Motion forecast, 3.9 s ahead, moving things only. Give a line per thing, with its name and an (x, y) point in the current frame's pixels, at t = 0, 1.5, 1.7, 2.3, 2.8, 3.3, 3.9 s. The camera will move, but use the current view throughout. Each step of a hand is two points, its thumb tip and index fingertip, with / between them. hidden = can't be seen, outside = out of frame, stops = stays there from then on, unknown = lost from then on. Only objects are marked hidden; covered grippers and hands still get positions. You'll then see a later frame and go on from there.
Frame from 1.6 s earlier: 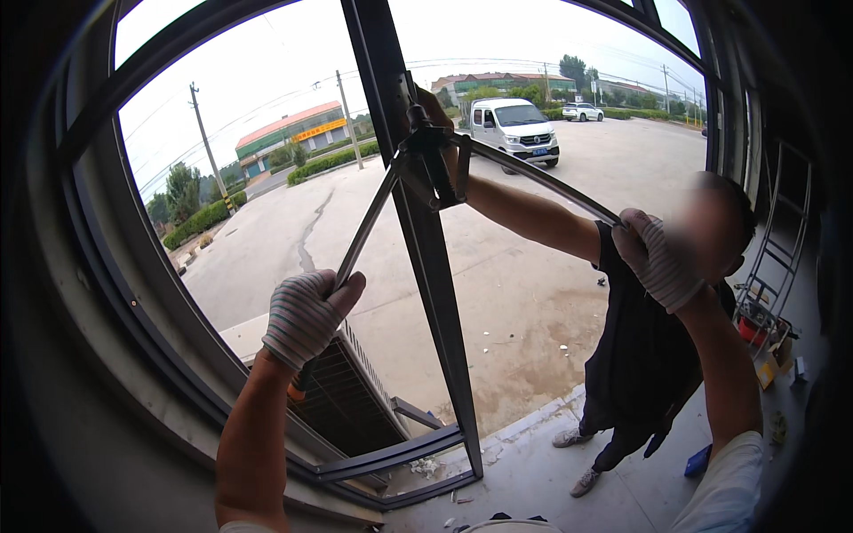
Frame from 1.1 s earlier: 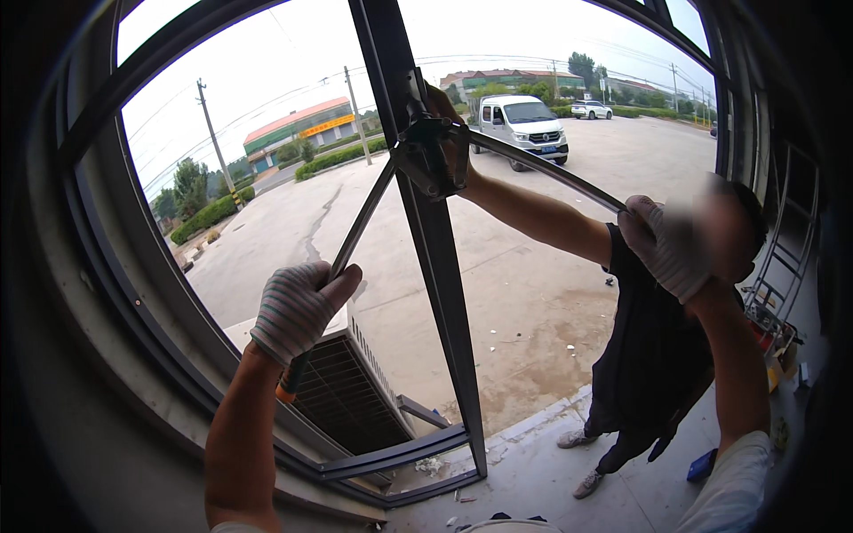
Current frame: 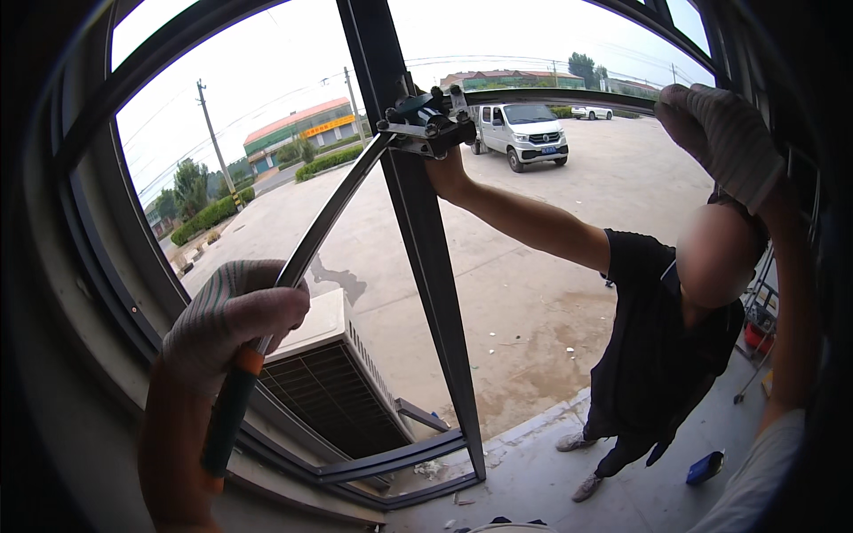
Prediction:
long-handled green rivet gun: (426, 125) (392, 81) (531, 74) hidden (471, 44) hidden (487, 40)

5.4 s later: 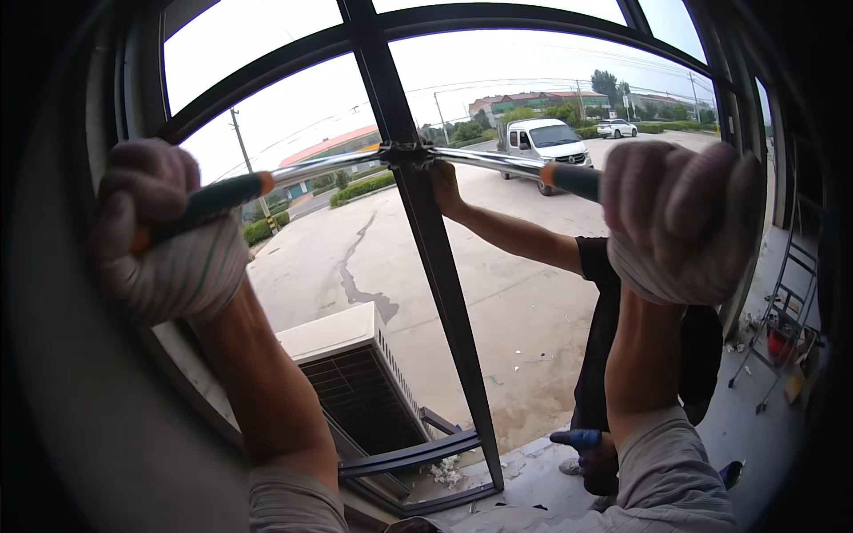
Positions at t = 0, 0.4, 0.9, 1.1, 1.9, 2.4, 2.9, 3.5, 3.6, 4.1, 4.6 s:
long-handled green rivet gun: (407, 155) (342, 352) (337, 388) (331, 375) (382, 437) (434, 479) (433, 485) (434, 488) (435, 488) (439, 491) (444, 491)
handful of silver rivets: hidden hidden hidden hidden hidden hidden (375, 477) (382, 470) (383, 469) (390, 458) (401, 454)
left hand: (157, 175)/(194, 198) (215, 414)/(231, 422) (191, 423)/(205, 433) (199, 463)/(206, 462) (319, 511)/(326, 516) (397, 532)/outside (369, 473)/(375, 469) (377, 464)/(383, 463) (378, 462)/(384, 463) (386, 452)/(395, 458) (396, 449)/(406, 449)
right hand: (756, 197)/(692, 246) (493, 431)/(485, 408) (417, 481)/(423, 485) (415, 475)/(420, 476) (472, 485)/(472, 479) (528, 514)/(531, 509) (532, 516)/(533, 510) (537, 517)/(538, 511) (538, 517)/(541, 511) (545, 517)/(547, 509) (552, 518)/(552, 510)

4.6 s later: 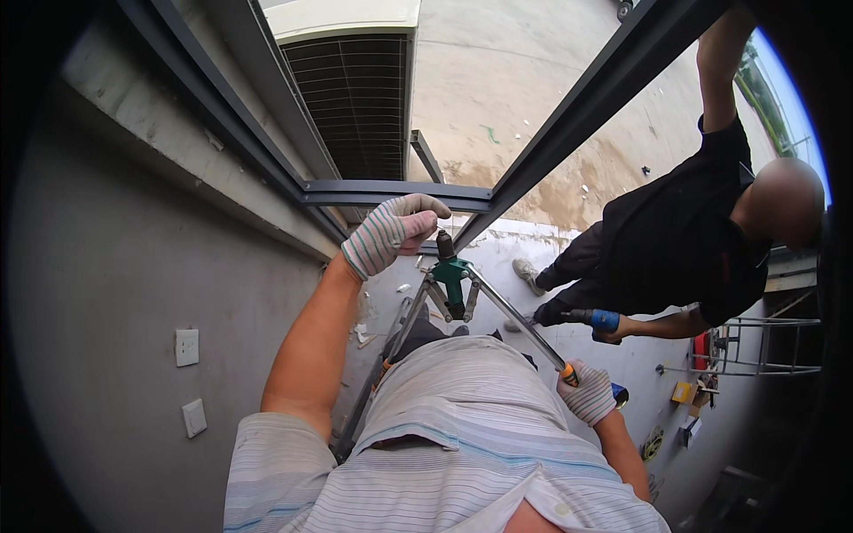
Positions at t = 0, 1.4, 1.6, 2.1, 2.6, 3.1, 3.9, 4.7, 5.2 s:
long-handled green rivet gun: (450, 277) (479, 293) (476, 289) (467, 286) (576, 184) (724, 25) hidden hidden hidden
handful of silver rivets: (440, 224) hidden hidden (453, 246) hidden hidden hidden hidden hidden
left hand: (436, 215)/(446, 217) (490, 224)/(493, 240) (489, 230)/(483, 250) (457, 197)/(490, 241) (438, 269)/(435, 270) (468, 156)/(439, 157) (460, 53)/(429, 82) unknown
right hand: (562, 379)/(564, 368) (633, 364)/(631, 354) (638, 356)/(637, 344) (619, 356)/(632, 352) (656, 330)/(666, 339) (750, 246)/(750, 263) (795, 233)/(793, 237) unknown

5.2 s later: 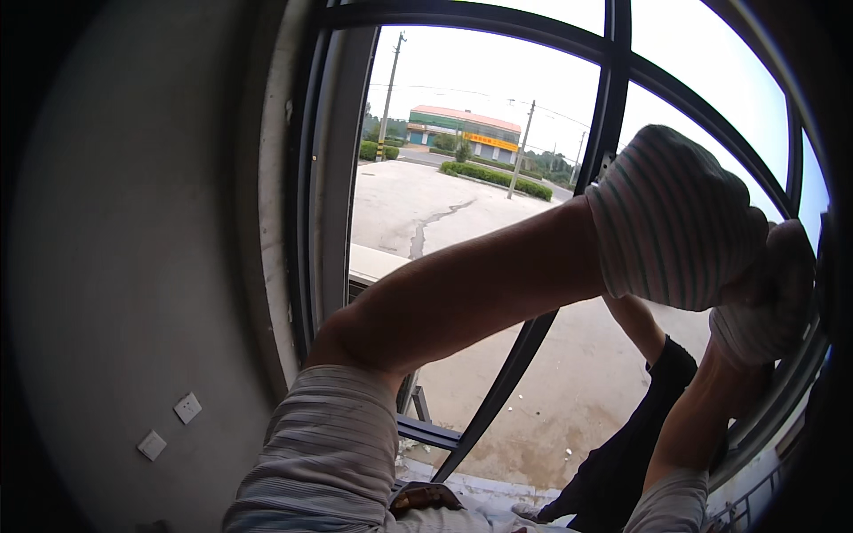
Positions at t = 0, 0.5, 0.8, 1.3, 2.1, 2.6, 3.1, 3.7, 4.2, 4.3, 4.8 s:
long-handled green rivet gun: (621, 190) (618, 187) (641, 193) (656, 193) (491, 409) (424, 490) (404, 507) (383, 499) (401, 493) (403, 494) (404, 502)
gray metal stepladder: hidden hidden hidden hidden hidden hidden (365, 524) outside outside stops
left hand: (718, 299)/(728, 232) (389, 95)/(409, 109) (445, 81)/(451, 96) (487, 83)/(498, 101) (491, 358)/(473, 362) (441, 470)/(434, 473) (351, 474)/(345, 480) outside outside outside outside
right hand: (784, 262)/(755, 275) (796, 284)/(791, 288) (814, 297)/(797, 321) (811, 321)/(786, 340) (592, 481)/(579, 474) outside outside (414, 518)/(427, 521) (439, 514)/(445, 512) (442, 516)/(449, 514) (439, 520)/(449, 520)

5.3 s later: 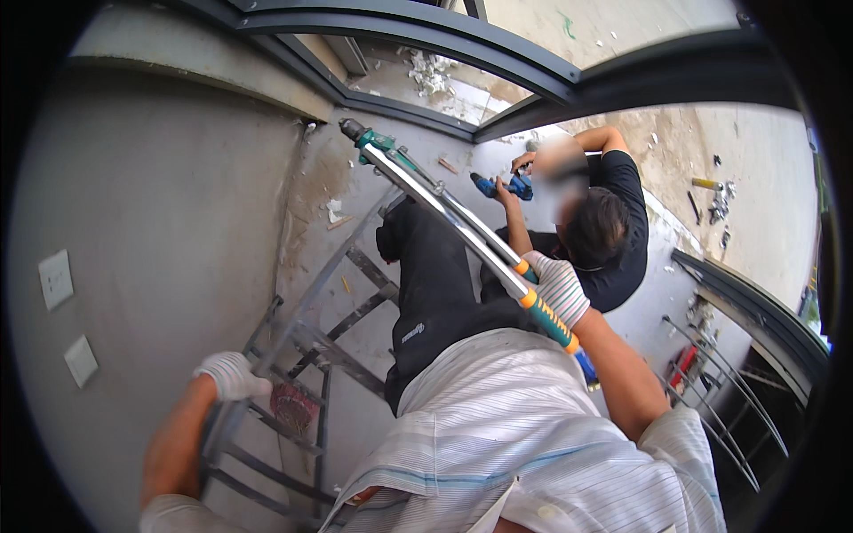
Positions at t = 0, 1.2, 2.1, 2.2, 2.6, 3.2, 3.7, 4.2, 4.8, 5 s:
long-handled green rivet gun: (446, 213) (517, 343) (502, 404) (507, 405) (516, 426) (489, 437) (485, 439) (476, 454) (454, 415) (453, 387)
gray metal stepladder: (296, 380) (302, 468) (321, 462) (318, 461) (300, 467) (292, 479) stops
left hand: (268, 390)/(241, 383) (402, 437)/(396, 435) (361, 459)/(356, 457) (354, 462)/(350, 460) (325, 482)/(322, 479) (317, 500)/(312, 495) (308, 501)/(305, 494) (473, 474)/(466, 460) (391, 411)/(383, 410) (384, 393)/(376, 391)
right hand: (508, 275)/(519, 271) (540, 387)/(543, 388) (512, 434)/(513, 434) (513, 437)/(514, 437) (514, 451)/(516, 453) (498, 460)/(499, 458) (505, 462)/(513, 454) (517, 457)/(523, 449) (554, 424)/(560, 423) (550, 413)/(557, 412)

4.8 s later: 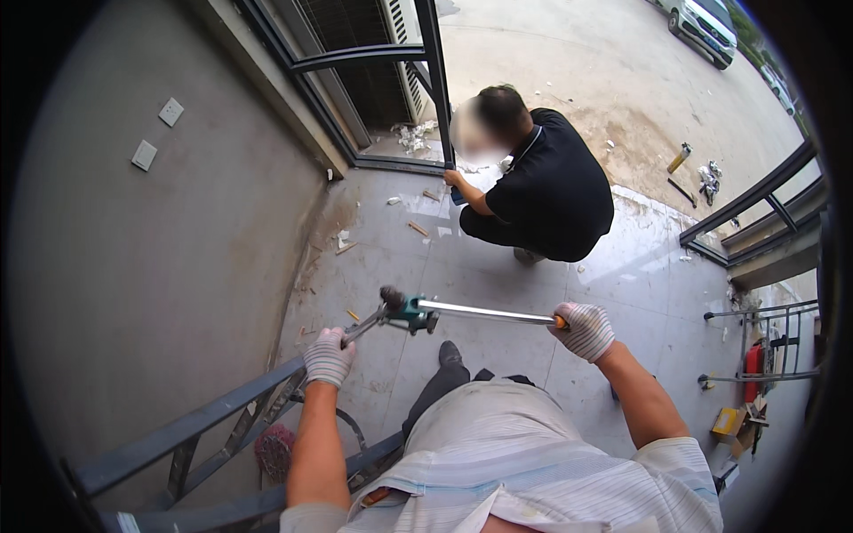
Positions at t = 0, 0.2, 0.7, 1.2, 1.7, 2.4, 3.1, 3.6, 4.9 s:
long-handled green rivet gun: (411, 313) (407, 281) (385, 267) (375, 228) (364, 186) (356, 182) (362, 185) (364, 186) (367, 179)
handful of silver rivets: hidden hidden hidden (332, 221) (321, 171) (320, 137) (328, 139) (330, 138) hidden
left hand: (352, 341)/(343, 340) (348, 324)/(340, 322) (371, 355)/(363, 358) (319, 210)/(338, 206) (316, 160)/(325, 157) (313, 128)/(323, 124) (321, 129)/(334, 126) (325, 126)/(338, 129) (338, 133)/(353, 139)
right hand: (551, 322)/(558, 316) (539, 309)/(547, 305) (508, 276)/(520, 272) (489, 216)/(501, 212) (454, 195)/(468, 196) (436, 187)/(451, 188) (441, 193)/(457, 194) (443, 196)/(460, 197) (466, 153)/(483, 145)

